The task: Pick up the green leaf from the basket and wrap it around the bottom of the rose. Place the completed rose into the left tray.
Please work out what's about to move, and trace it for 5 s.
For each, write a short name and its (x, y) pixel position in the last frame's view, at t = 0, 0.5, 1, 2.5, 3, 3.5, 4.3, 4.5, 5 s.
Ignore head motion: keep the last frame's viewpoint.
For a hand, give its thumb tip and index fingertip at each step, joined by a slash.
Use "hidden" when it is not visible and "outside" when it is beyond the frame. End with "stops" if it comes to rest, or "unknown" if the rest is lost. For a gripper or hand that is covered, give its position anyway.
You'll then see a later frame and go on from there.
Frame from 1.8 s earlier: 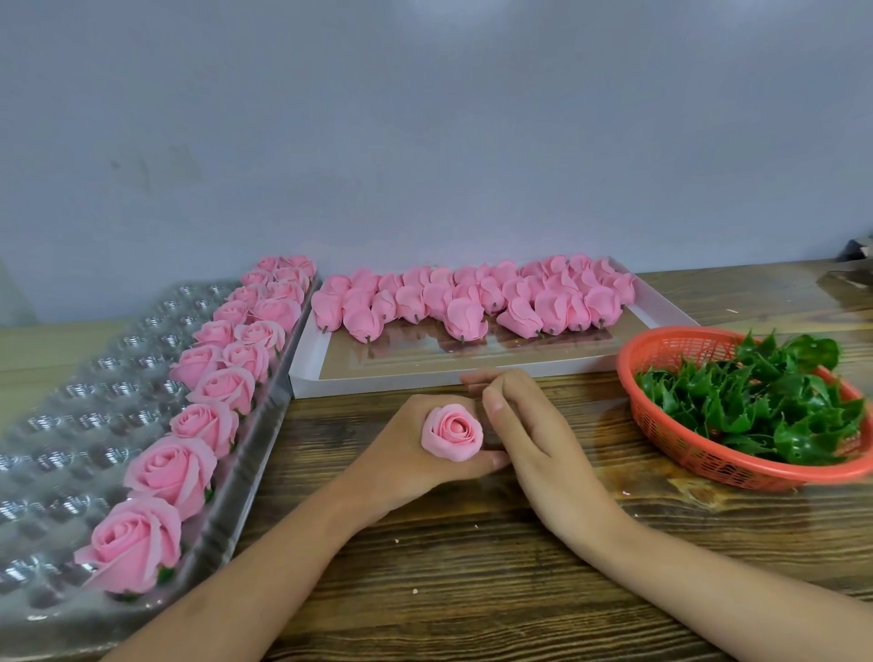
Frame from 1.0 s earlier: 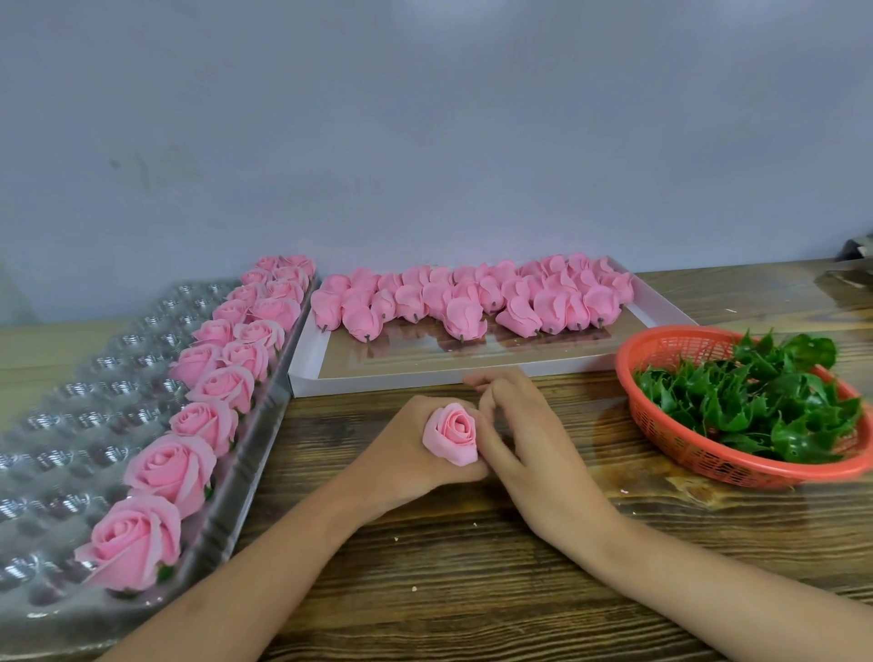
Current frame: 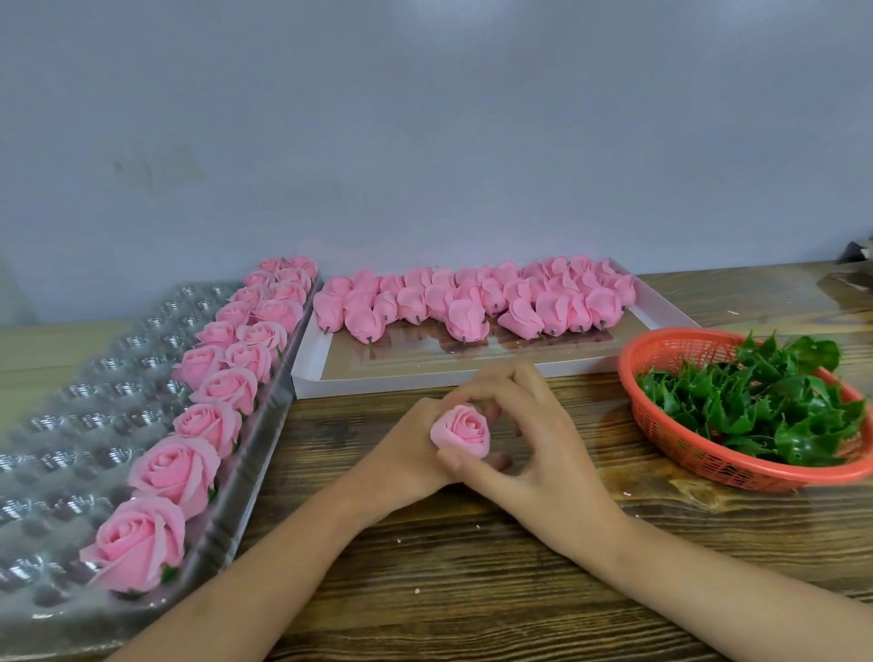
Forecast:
pink artificial rose: (461, 431) (449, 425) (463, 436) (461, 460) (478, 469) (391, 331) (160, 377) (170, 380) (170, 387)
left hand: (511, 463)/(506, 435) (496, 457)/(480, 452) (513, 470)/(520, 445) (538, 537)/(471, 523) (534, 539)/(510, 528) (424, 384)/(433, 366) (183, 419)/(175, 368) (186, 415)/(181, 371) (192, 434)/(180, 385)
right hand: (440, 447)/(443, 408) (454, 426)/(446, 385) (449, 436)/(440, 408) (459, 442)/(411, 433) (459, 500)/(426, 457) (512, 321)/(451, 335) (471, 393)/(425, 397) stops

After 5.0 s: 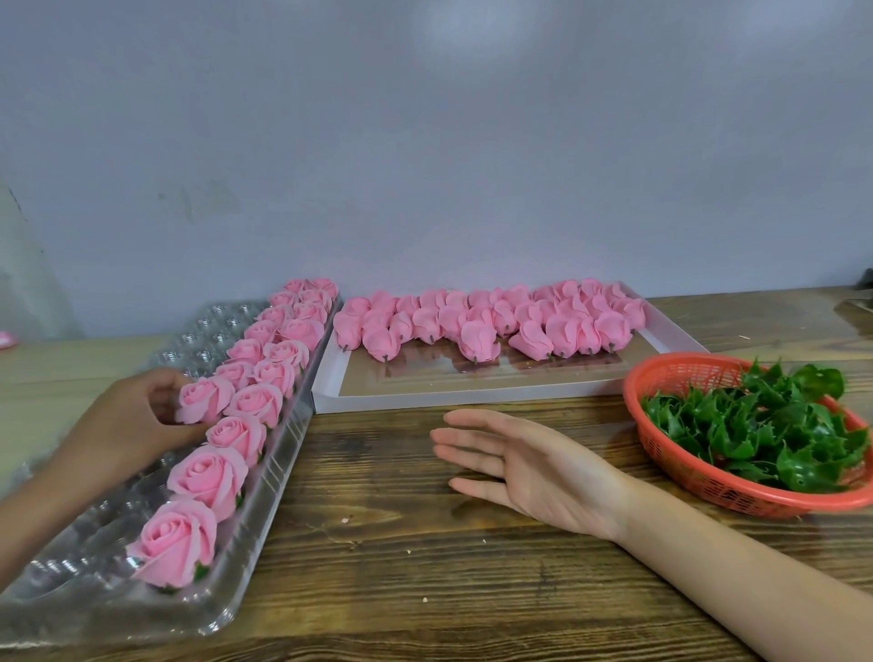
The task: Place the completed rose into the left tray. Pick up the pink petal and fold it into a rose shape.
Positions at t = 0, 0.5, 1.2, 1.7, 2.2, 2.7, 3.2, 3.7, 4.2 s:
pink artificial rosebud: (531, 341) (531, 341) (531, 341) (531, 341) (531, 341) (527, 340) (524, 339) (483, 325) (480, 412)
left hand: (220, 444)/(211, 398) (213, 446)/(206, 404) (210, 437)/(210, 407) (269, 403)/(303, 347) (480, 462)/(459, 492) (479, 467)/(448, 500) (478, 462)/(444, 495) (481, 462)/(448, 494) (486, 460)/(457, 475)
right hand: (479, 415)/(436, 414) (478, 413)/(436, 414) (477, 413)/(434, 416) (477, 416)/(435, 417) (489, 411)/(455, 400) (501, 341)/(487, 336) (532, 340)/(533, 314) (482, 333)/(487, 296) (480, 430)/(482, 390)

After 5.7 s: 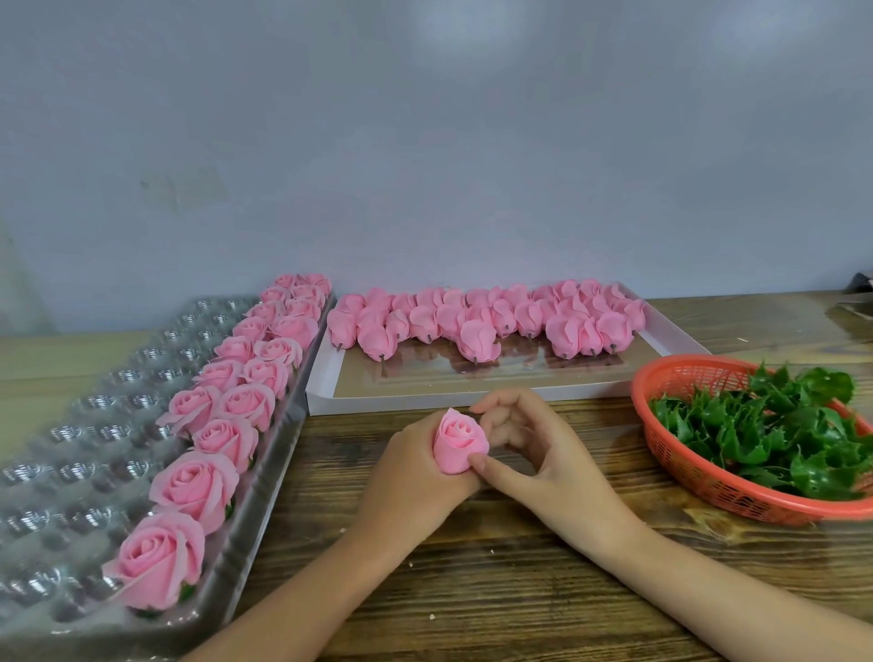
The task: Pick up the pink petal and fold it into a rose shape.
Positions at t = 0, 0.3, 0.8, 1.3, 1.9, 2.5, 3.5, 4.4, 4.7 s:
pink artificial rosebud: (460, 441) (461, 442) (456, 439) (461, 441) (463, 447) (472, 454) (475, 460) (468, 450) (466, 447)
right hand: (468, 460)/(473, 412) (469, 451)/(476, 414) (471, 452)/(480, 412) (477, 448)/(486, 423) (473, 452)/(486, 432) (459, 467)/(466, 427) (465, 476)/(469, 438) (455, 481)/(465, 462) (458, 477)/(467, 468)

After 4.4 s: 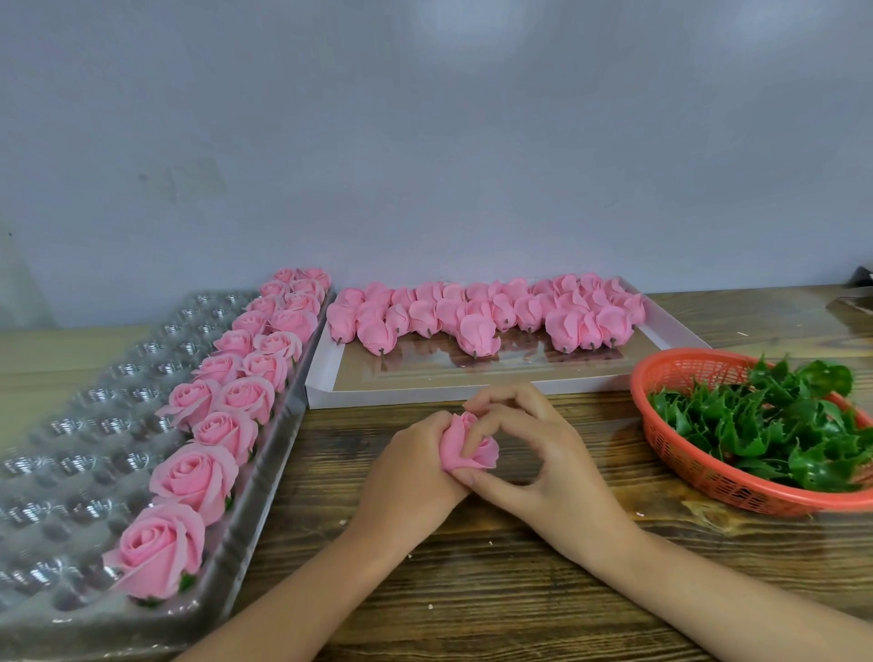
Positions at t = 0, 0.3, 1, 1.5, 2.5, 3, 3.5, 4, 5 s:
left hand: (492, 457)/(482, 443) (499, 457)/(482, 432) (505, 470)/(485, 449) (494, 448)/(479, 422) (490, 463)/(481, 459) (491, 460)/(476, 453) (486, 461)/(472, 460) (489, 460)/(475, 449) (488, 461)/(480, 441)
right hand: (454, 474)/(464, 455) (457, 469)/(465, 461) (458, 468)/(451, 468) (451, 460)/(461, 408) (456, 467)/(454, 441) (448, 476)/(458, 439) (457, 468)/(458, 442) (458, 470)/(455, 449) (456, 472)/(458, 450)

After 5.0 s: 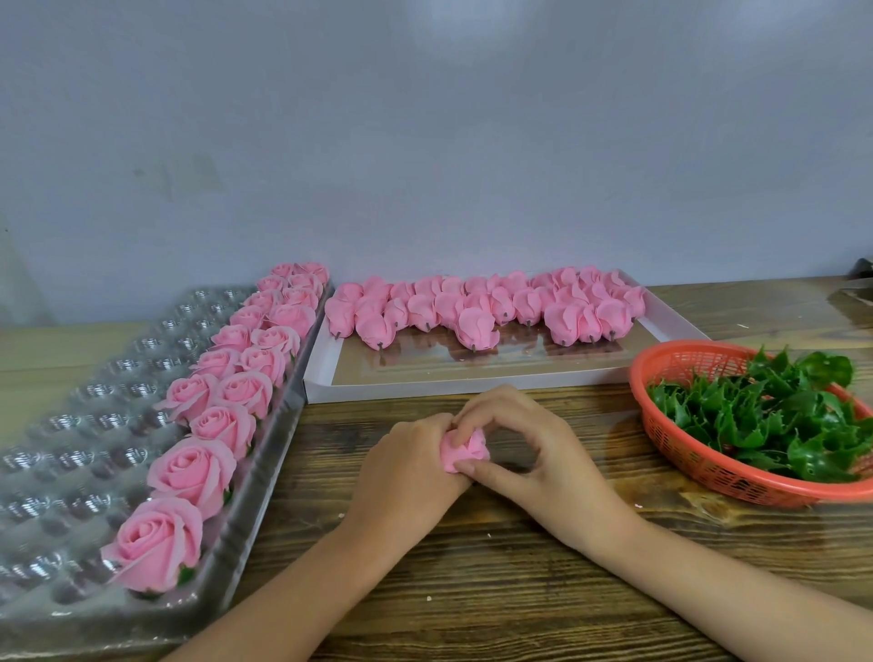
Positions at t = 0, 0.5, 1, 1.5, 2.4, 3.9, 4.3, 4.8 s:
right hand: (454, 465)/(456, 443) (453, 463)/(461, 434) (462, 446)/(462, 439) (454, 466)/(467, 449) (459, 450)/(466, 438) (457, 461)/(460, 443) (448, 459)/(462, 438) (449, 468)/(458, 432)

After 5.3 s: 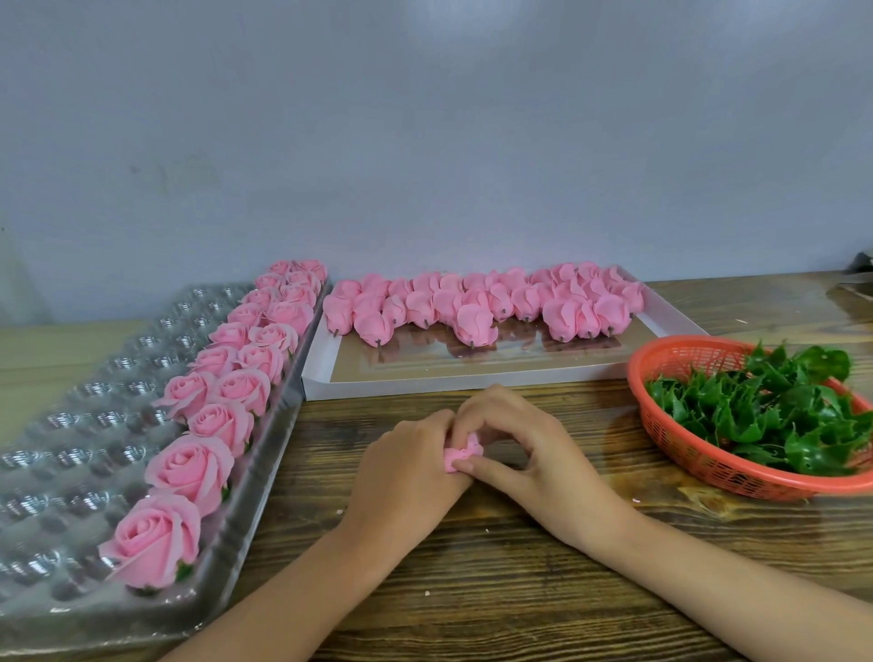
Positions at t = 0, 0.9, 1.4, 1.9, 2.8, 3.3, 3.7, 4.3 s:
left hand: (488, 452)/(479, 429) (487, 451)/(471, 444) (483, 444)/(473, 439) (489, 453)/(473, 442) (489, 448)/(475, 437) (492, 452)/(476, 439) (491, 446)/(485, 428) (488, 447)/(477, 438)
right hand: (451, 462)/(453, 451) (447, 456)/(461, 433) (459, 454)/(456, 444) (451, 450)/(463, 438) (454, 455)/(459, 448) (452, 449)/(461, 437) (453, 455)/(455, 444) (456, 451)/(456, 449)

